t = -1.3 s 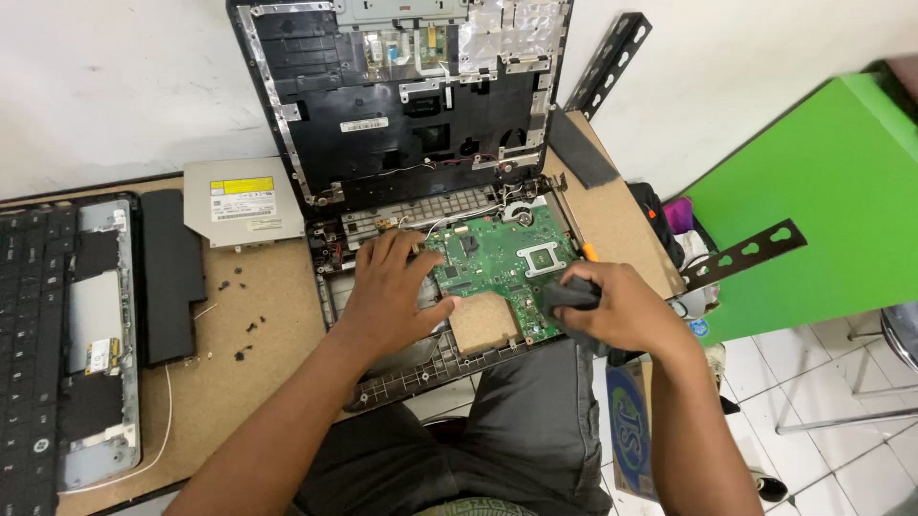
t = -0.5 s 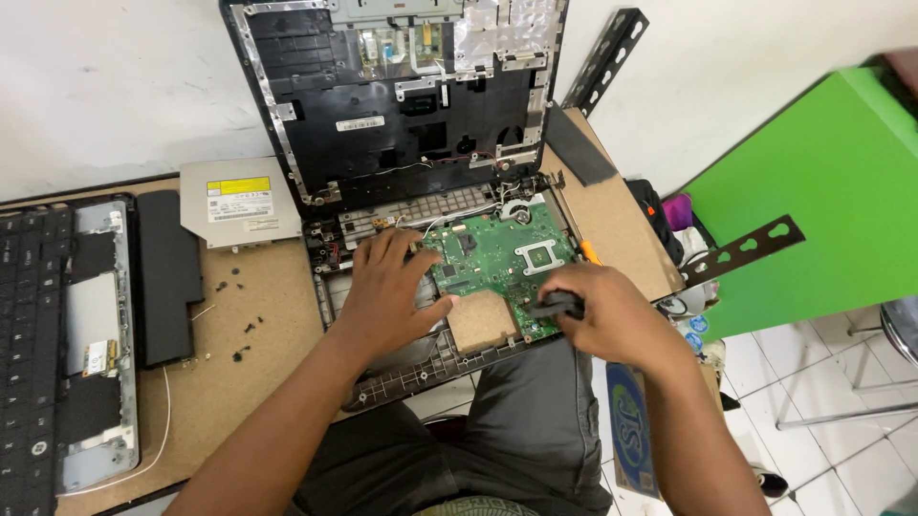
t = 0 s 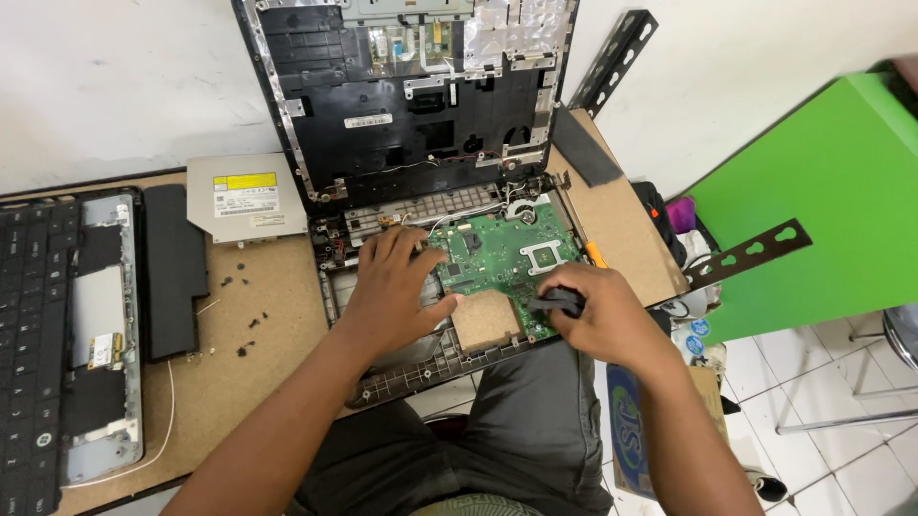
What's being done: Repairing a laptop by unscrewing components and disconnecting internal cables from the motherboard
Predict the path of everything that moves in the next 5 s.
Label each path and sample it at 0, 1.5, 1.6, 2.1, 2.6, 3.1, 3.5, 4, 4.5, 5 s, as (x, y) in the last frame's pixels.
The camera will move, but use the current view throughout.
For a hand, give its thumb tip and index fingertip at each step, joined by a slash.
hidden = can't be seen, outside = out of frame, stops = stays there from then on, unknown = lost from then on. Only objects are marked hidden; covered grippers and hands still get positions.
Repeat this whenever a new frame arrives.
dark gray cloth: (559, 301) (560, 286) (560, 286) (563, 277) (560, 283) (567, 291) (662, 245) (687, 240) (661, 200) (595, 219)
right hand: (553, 311)/(540, 297) (555, 312)/(547, 292) (552, 307)/(547, 290) (548, 302)/(545, 280) (545, 304)/(545, 284) (556, 319)/(551, 299) (648, 239)/(673, 211) (687, 227)/(701, 220) (657, 217)/(659, 184) (588, 217)/(588, 192)

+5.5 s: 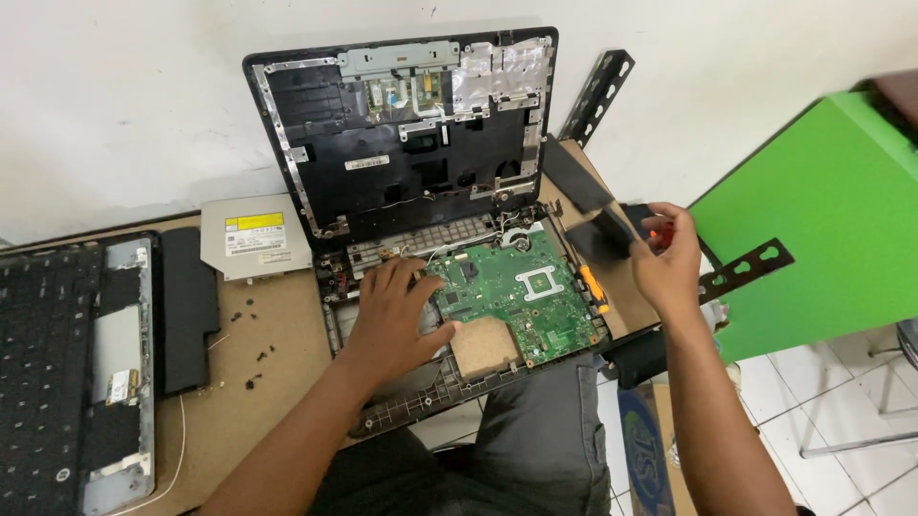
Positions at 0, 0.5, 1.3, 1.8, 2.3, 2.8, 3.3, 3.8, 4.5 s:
small red-handled screwdriver: (658, 236) (666, 293) (605, 308) (574, 331) (586, 321) (584, 321) (594, 294) stops
right hand: (639, 248)/(652, 210) (706, 261)/(670, 247) (598, 315)/(608, 297) (555, 340)/(563, 323) (571, 325)/(578, 311) (569, 327)/(575, 314) (575, 299)/(584, 286) stops

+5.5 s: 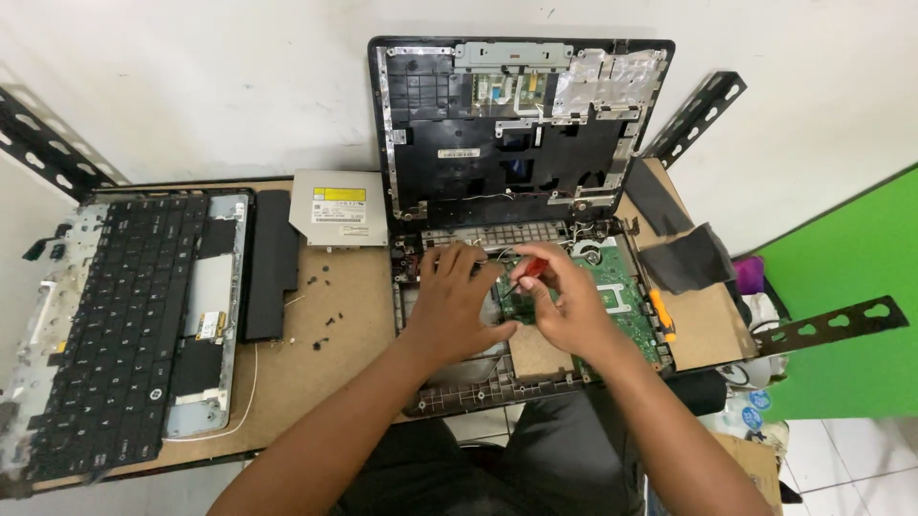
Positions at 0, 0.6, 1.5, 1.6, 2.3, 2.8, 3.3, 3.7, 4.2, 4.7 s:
small red-handled screwdriver: (528, 272) (516, 274) (500, 282) (500, 281) (506, 277) (515, 275) (512, 277) (506, 275) (514, 275) (515, 277)
left hand: (511, 322)/(501, 273) (505, 309)/(494, 291) (501, 292)/(499, 301) (505, 293)/(496, 302) (505, 296)/(498, 296) (503, 300)/(508, 297) (503, 301)/(507, 299) (498, 302)/(500, 300) (500, 302)/(504, 300) (500, 300)/(508, 296)
right hand: (524, 277)/(514, 248) (510, 282)/(497, 257) (495, 271)/(505, 279) (497, 272)/(505, 282) (505, 269)/(502, 265) (525, 275)/(511, 249) (515, 269)/(517, 245) (506, 263)/(506, 240) (523, 260)/(523, 252) (516, 277)/(526, 262)

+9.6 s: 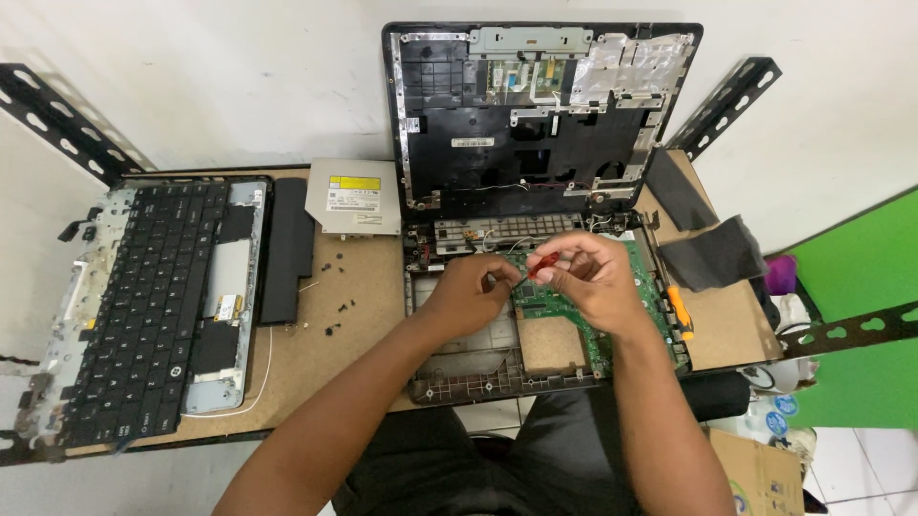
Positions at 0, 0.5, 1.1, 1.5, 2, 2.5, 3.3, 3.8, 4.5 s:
right hand: (537, 273)/(539, 250) (536, 275)/(537, 250) (524, 280)/(520, 250) (525, 270)/(532, 243) (521, 275)/(528, 240) (528, 263)/(526, 241) (535, 260)/(524, 230) stops

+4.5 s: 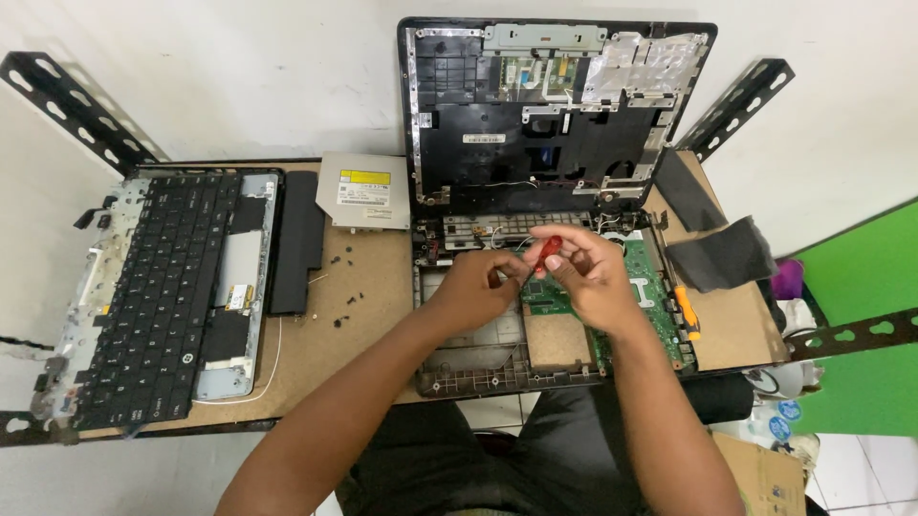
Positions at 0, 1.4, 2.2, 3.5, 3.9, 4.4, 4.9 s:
right hand: (545, 257)/(534, 229) (543, 256)/(537, 232) (546, 253)/(539, 232) (543, 256)/(537, 236) (546, 254)/(540, 233) (549, 254)/(545, 233) (557, 253)/(559, 228)

